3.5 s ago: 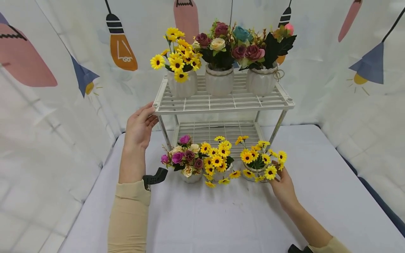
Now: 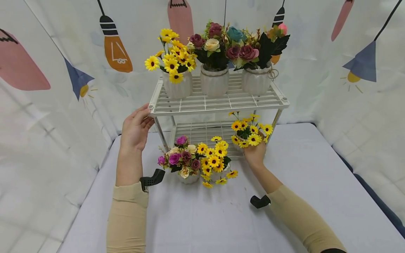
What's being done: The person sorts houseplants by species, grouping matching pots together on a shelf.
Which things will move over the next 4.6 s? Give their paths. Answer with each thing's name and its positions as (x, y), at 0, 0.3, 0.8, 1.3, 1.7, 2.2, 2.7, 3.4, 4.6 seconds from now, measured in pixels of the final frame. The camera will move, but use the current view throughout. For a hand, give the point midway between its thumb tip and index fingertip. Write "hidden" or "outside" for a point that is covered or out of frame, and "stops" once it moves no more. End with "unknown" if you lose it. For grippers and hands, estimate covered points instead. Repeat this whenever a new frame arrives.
white pot of dense yellow sunflowers: (215, 162) (215, 162) (215, 162) (215, 162) (215, 162) (215, 162) (218, 159) (219, 140) (218, 136)
right hand: (246, 131) (246, 131) (242, 138) (235, 159) (216, 168) (215, 164) (219, 162) (224, 147) (219, 146)

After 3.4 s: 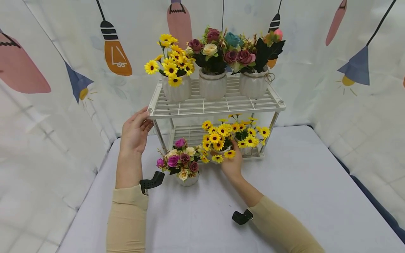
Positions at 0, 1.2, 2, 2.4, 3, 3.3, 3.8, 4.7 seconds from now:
right hand: (222, 149) (218, 148) (190, 171) (182, 170) (178, 170) (179, 171) (182, 165) unknown

